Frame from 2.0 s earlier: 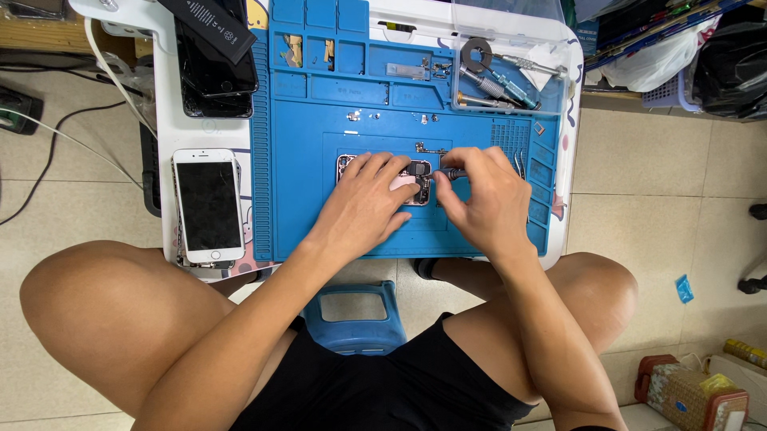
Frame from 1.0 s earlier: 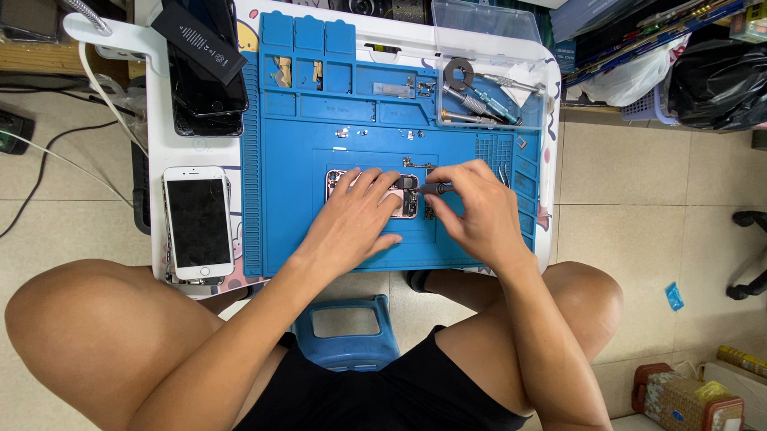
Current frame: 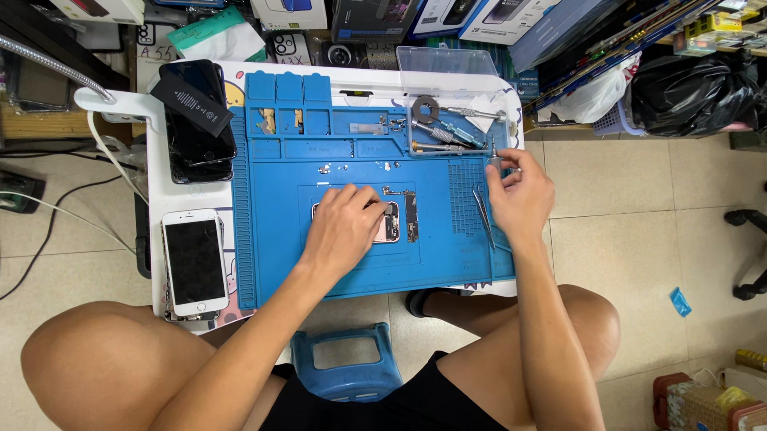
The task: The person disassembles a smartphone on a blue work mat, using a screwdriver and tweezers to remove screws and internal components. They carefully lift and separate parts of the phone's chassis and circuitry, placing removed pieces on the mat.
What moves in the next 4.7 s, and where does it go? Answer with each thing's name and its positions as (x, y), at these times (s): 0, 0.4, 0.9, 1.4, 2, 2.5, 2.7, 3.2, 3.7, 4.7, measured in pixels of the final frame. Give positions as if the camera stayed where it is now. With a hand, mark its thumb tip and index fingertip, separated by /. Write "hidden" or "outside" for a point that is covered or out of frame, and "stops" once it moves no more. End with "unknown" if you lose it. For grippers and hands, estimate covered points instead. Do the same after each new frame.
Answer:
silver precision screwdriver: (497, 165) (492, 170) (490, 176) (486, 183) (476, 177) (476, 177) (481, 187) (506, 169) (504, 172) (494, 178)
left hand: (379, 215)/(382, 214) (379, 208)/(381, 210) (362, 212)/(365, 218) (366, 211)/(367, 217) (368, 205)/(368, 217) (368, 207)/(368, 219) (365, 208)/(367, 219) (366, 212)/(367, 220) (367, 212)/(368, 222) (373, 217)/(372, 219)
right hand: (491, 169)/(500, 155) (486, 174)/(495, 161) (480, 187)/(500, 159) (475, 187)/(483, 172) (397, 230)/(396, 213) (440, 205)/(444, 193) (473, 188)/(479, 173) (500, 176)/(509, 169) (501, 179)/(515, 168) (483, 238)/(493, 242)

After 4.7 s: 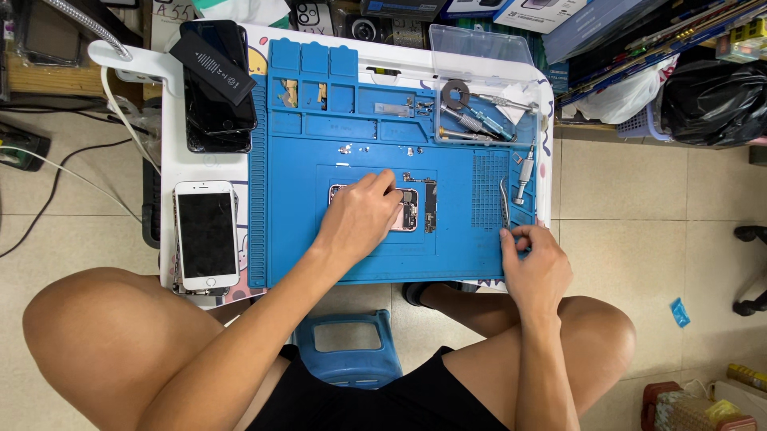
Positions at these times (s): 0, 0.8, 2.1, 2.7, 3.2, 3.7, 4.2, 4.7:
curved metal tweezers: (506, 205) (524, 221) (443, 202) (443, 207) stops
left hand: (394, 203)/(393, 205) (403, 211)/(395, 201) stops
right hand: (504, 234)/(514, 239) (510, 220)/(512, 219) (433, 199)/(432, 200) (431, 205)/(429, 201) stops

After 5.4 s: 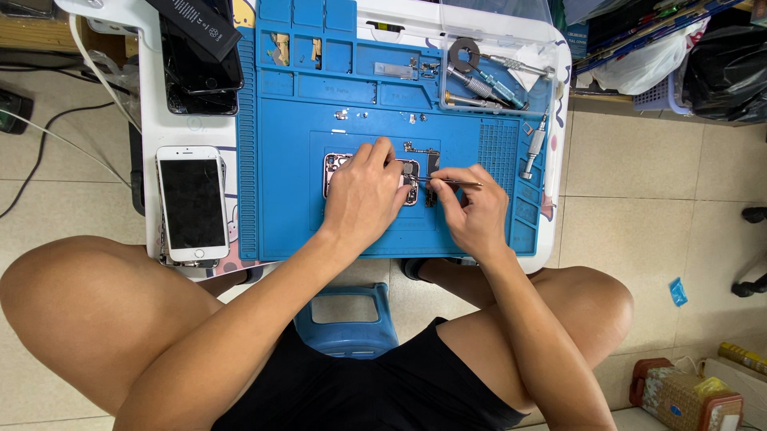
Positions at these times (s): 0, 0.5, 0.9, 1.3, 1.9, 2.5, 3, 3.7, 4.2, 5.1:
curved metal tweezers: (448, 182) (447, 184) (442, 187) (441, 188) (443, 187) (448, 181) (445, 181) (438, 190) (445, 188) (465, 187)

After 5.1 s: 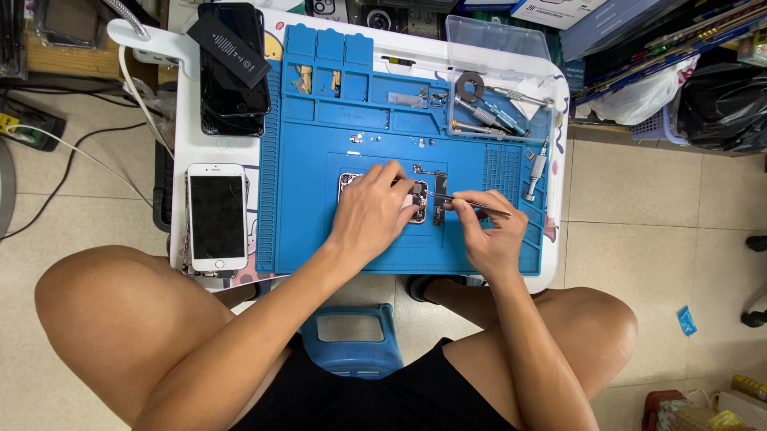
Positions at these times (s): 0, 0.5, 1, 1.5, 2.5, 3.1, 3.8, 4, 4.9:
curved metal tweezers: (471, 205) (466, 216) (456, 209) (496, 200) (480, 247) (476, 251) (494, 242) (502, 245) (466, 245)
tiny phone component: hidden (417, 210) (406, 209) (381, 179) (424, 218) (423, 220) (452, 224) (462, 229) (428, 236)
left hand: (414, 208)/(409, 188) (404, 200)/(403, 206) (393, 197)/(391, 208) (374, 177)/(381, 178) (418, 217)/(420, 218) (419, 218)/(419, 221) (392, 215)/(400, 205) (381, 218)/(391, 201) (379, 221)/(388, 200)
right hand: (456, 196)/(452, 196) (442, 210)/(438, 208) (437, 208)/(432, 207) (473, 196)/(481, 191) (442, 230)/(444, 232) (440, 232)/(438, 234) (467, 232)/(472, 230) (475, 236)/(479, 233) (443, 243)/(447, 238)

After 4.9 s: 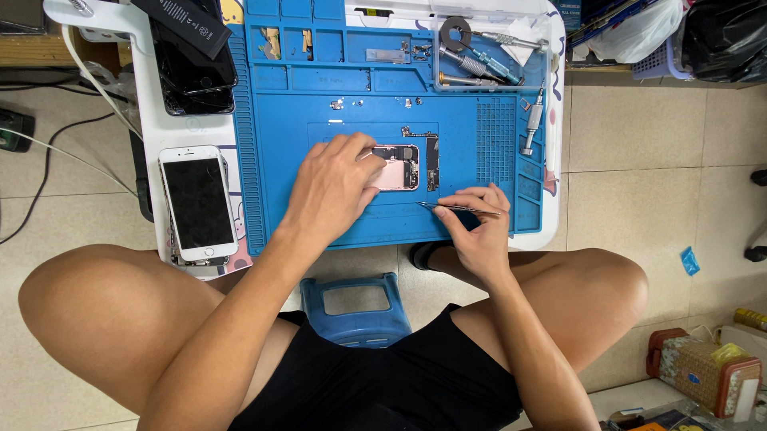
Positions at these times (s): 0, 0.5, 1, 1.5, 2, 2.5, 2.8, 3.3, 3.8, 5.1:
curved metal tweezers: (463, 208) (465, 208) (469, 181) (446, 172) (444, 175) (439, 177) (435, 180) (465, 182) (451, 190) (442, 197)
left hand: (370, 192)/(377, 169) (368, 192)/(377, 169) (381, 187)/(382, 169) (385, 185)/(388, 174) (385, 183)/(392, 173) (386, 181)/(391, 175) (388, 178)/(390, 175) (389, 184)/(391, 174) (392, 191)/(394, 175) (393, 191)/(393, 175)
right hand: (438, 209)/(442, 204) (439, 209)/(444, 202) (446, 179)/(448, 174) (425, 176)/(426, 170) (423, 176)/(425, 171) (420, 177)/(424, 174) (420, 180)/(422, 176) (442, 177)/(436, 172) (427, 185)/(421, 180) (427, 190)/(417, 187)

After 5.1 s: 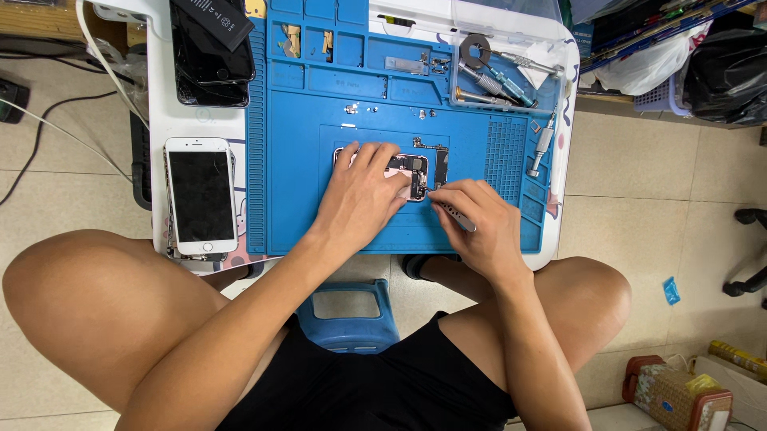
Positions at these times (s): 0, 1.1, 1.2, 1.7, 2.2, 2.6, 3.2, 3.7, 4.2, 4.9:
curved metal tweezers: (452, 212) (456, 209) (456, 208) (458, 204) (466, 196) (467, 194) (467, 192) (461, 197) (458, 197) (448, 199)
right hand: (437, 203)/(428, 200) (441, 201)/(431, 198) (440, 201)/(430, 198) (439, 199)/(429, 196) (445, 192)/(438, 191) (447, 192)/(438, 191) (446, 191)/(441, 189) (440, 196)/(437, 196) (435, 195)/(433, 194) (426, 194)/(425, 193)

